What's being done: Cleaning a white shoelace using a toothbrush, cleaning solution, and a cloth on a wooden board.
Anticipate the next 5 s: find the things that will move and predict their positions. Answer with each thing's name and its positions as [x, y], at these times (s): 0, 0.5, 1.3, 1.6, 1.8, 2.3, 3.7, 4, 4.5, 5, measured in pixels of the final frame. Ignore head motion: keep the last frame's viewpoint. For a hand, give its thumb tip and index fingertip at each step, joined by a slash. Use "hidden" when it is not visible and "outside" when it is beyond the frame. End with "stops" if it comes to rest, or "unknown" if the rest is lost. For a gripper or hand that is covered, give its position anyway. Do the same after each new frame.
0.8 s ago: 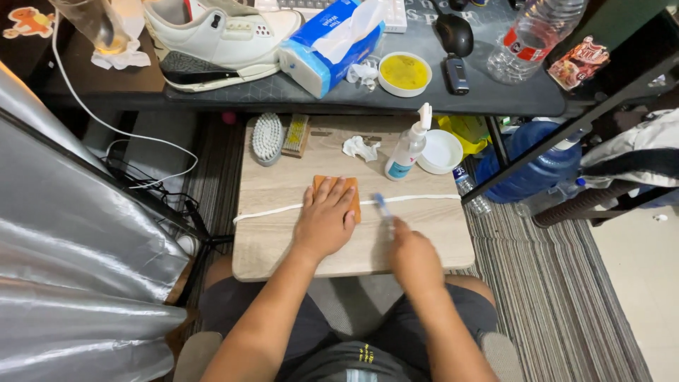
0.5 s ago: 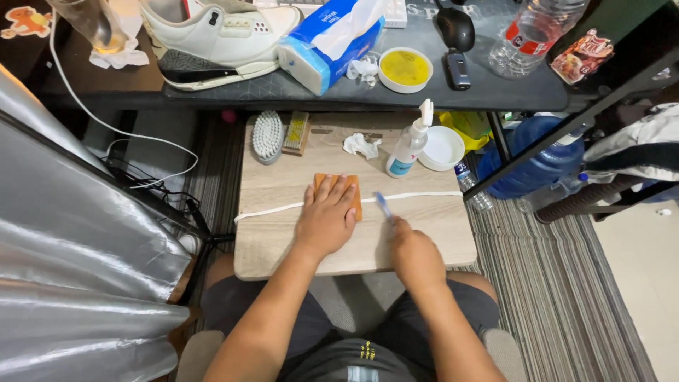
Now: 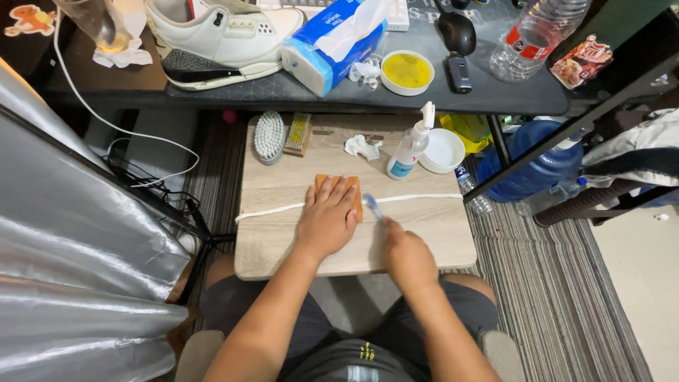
blue toothbrush: [378, 212] [372, 213] [406, 212] [376, 213] [391, 210] [382, 212] [415, 210] [379, 211] [395, 210] [414, 205]
right hand: [393, 237]/[390, 222] [392, 235]/[388, 220] [415, 239]/[411, 222] [391, 242]/[389, 224] [404, 237]/[402, 221] [396, 236]/[394, 223] [420, 225]/[427, 237] [391, 227]/[400, 238] [404, 230]/[413, 240] [419, 227]/[428, 237]

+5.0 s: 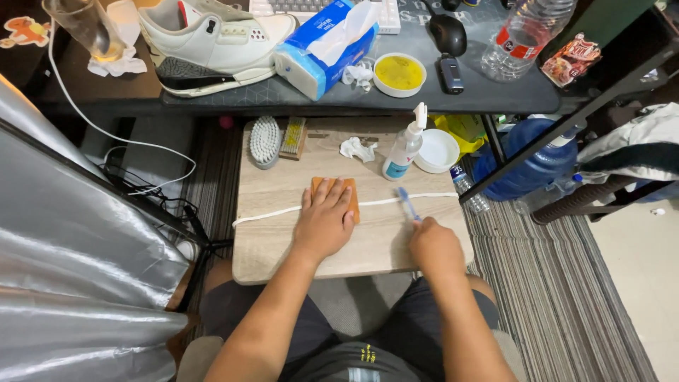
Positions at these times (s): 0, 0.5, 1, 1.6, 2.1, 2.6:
blue toothbrush: [410, 206] [410, 210] [389, 212] [391, 211] [374, 213] [371, 212]
right hand: [415, 228]/[425, 238] [416, 227]/[426, 239] [398, 230]/[409, 240] [398, 229]/[410, 241] [384, 231]/[395, 241] [382, 228]/[389, 240]

